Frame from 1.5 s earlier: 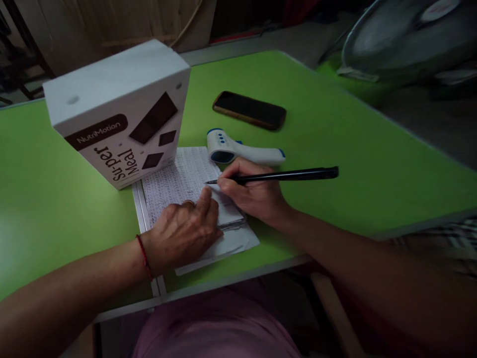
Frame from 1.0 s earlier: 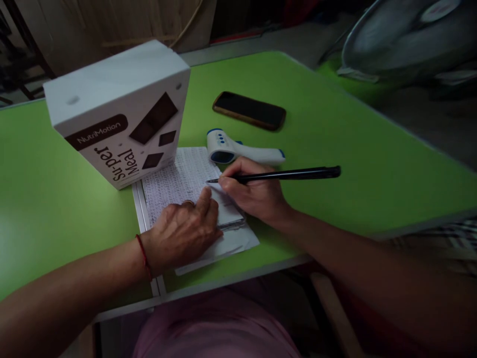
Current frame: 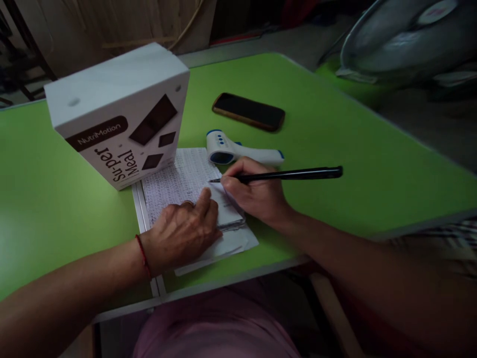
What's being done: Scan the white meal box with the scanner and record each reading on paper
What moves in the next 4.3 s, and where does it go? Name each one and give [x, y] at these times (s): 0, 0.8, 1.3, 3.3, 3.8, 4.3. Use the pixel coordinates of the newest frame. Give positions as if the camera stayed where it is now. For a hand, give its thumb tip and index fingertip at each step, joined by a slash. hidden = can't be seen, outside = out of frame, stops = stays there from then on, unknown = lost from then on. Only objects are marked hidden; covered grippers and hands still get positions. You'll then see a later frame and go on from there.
white Super Meal box: [127, 135] [127, 135] [127, 135] [128, 128] [140, 136] [152, 145]
white and blue handheld scanner: [239, 151] [239, 151] [239, 151] [228, 152] [275, 126] [196, 161]
black pen: [276, 176] [276, 176] [274, 176] [173, 204] stops
left hand: [216, 233]/[206, 210] [215, 231]/[206, 209] [215, 232]/[206, 211] [125, 162]/[104, 140] unknown
right hand: [224, 179]/[229, 186] [223, 178]/[228, 186] [220, 180]/[226, 186] [225, 163]/[228, 150] [254, 146]/[243, 154] [169, 182]/[175, 176]

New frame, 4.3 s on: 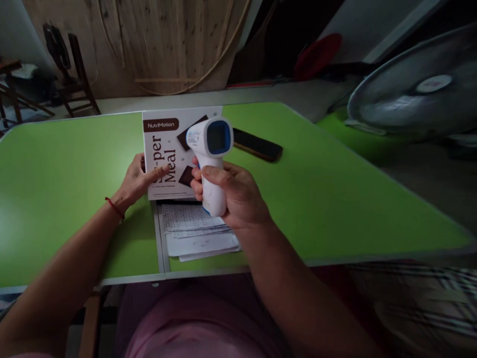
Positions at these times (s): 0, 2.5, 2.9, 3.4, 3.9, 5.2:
white Super Meal box: [179, 154] [177, 144] [163, 141] [167, 148] stops
white and blue handheld scanner: [211, 162] [254, 141] [240, 169] [235, 171] [243, 171] [243, 171]
black pen: [184, 203] [184, 203] [184, 203] [184, 203] [189, 202] [274, 187]
left hand: [172, 167]/[164, 161] [169, 165]/[152, 149] [161, 164]/[141, 146] [161, 168]/[145, 147] [156, 166]/[121, 123] [219, 220]/[217, 211]
right hand: [195, 168]/[196, 172] [243, 151]/[233, 155] [232, 180]/[235, 162] [229, 180]/[229, 168] [204, 205]/[202, 207] [232, 188]/[235, 195]

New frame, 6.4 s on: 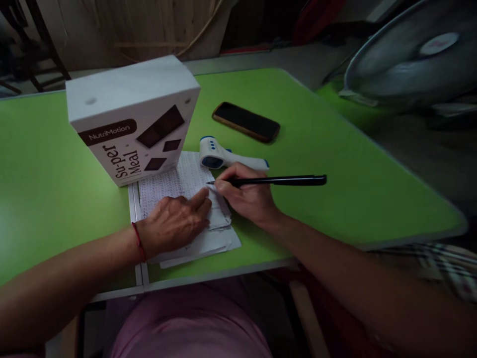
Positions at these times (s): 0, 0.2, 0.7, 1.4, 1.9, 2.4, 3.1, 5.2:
black pen: [267, 181] [265, 181] [266, 182] [268, 182] [278, 179] [270, 180] [270, 179] [188, 190]
left hand: [202, 218]/[203, 206] [203, 218]/[203, 205] [202, 219]/[202, 206] [204, 219]/[203, 207] [203, 219]/[202, 206] [203, 218]/[203, 207] [201, 219]/[202, 206] [82, 180]/outside
right hand: [218, 182]/[221, 188] [216, 182]/[221, 188] [217, 183]/[222, 190] [217, 182]/[222, 188] [222, 179]/[226, 186] [222, 181]/[225, 187] [221, 179]/[223, 186] [205, 198]/[199, 195]

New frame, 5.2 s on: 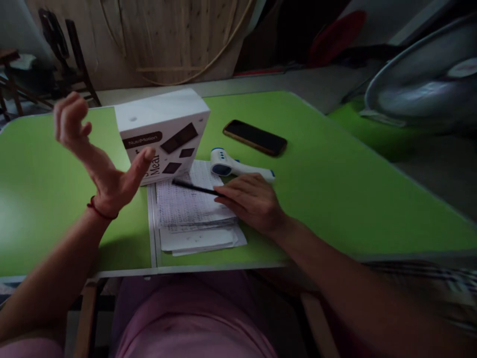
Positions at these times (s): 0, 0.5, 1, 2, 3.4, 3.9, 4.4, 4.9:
white Super Meal box: [162, 144] [173, 149] [183, 153] [181, 150] [181, 150] [176, 144] [170, 138] [170, 138]
white and blue handheld scanner: [238, 167] [233, 168] [265, 145] [200, 165] [198, 165] [233, 160] [235, 165] [235, 165]
black pen: [201, 189] [189, 201] [189, 201] [189, 201] [189, 201] [189, 201] [189, 201] [282, 132]
right hand: [216, 196]/[210, 193] [227, 179]/[228, 162] [242, 162]/[253, 143] [191, 163]/[182, 166] [194, 163]/[189, 173] [231, 173]/[231, 156] [214, 188]/[210, 185] [234, 174]/[239, 176]

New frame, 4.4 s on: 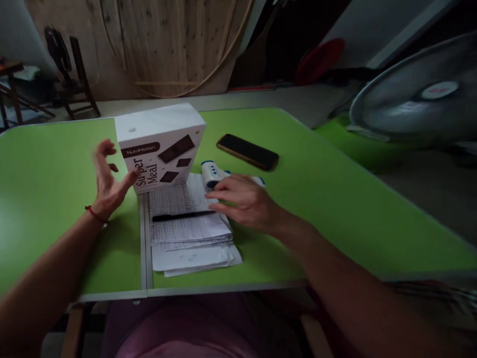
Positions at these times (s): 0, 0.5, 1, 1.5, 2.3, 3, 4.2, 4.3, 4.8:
black pen: [185, 215] [272, 148] [260, 204] [255, 206] stops
right hand: [207, 202]/[204, 199] [226, 188]/[232, 190] [215, 201]/[218, 206] [212, 202]/[215, 208] [212, 203]/[217, 208] [212, 203]/[217, 209] [214, 200]/[221, 207] stops

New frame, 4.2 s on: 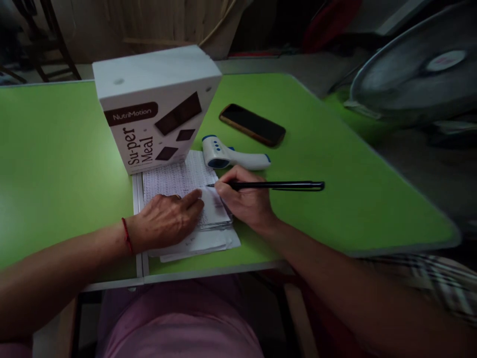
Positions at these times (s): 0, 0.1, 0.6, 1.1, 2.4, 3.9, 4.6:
white Super Meal box: [157, 118] [157, 118] [157, 118] [157, 118] [158, 128] [169, 135] [169, 135]
white and blue handheld scanner: [233, 157] [233, 157] [233, 157] [233, 157] [224, 156] [195, 154] [193, 155]
black pen: [266, 185] [264, 186] [266, 186] [262, 187] [156, 200] stops
left hand: [191, 214]/[193, 208] [191, 214]/[193, 209] [190, 215]/[193, 208] [192, 214]/[193, 208] [146, 162]/[124, 126] [150, 164]/[142, 150] [150, 165]/[141, 148]
right hand: [216, 181]/[223, 189] [216, 182]/[223, 190] [219, 183]/[222, 189] [217, 184]/[221, 191] [230, 169]/[227, 155] [175, 153]/[174, 158] [172, 151]/[172, 155]

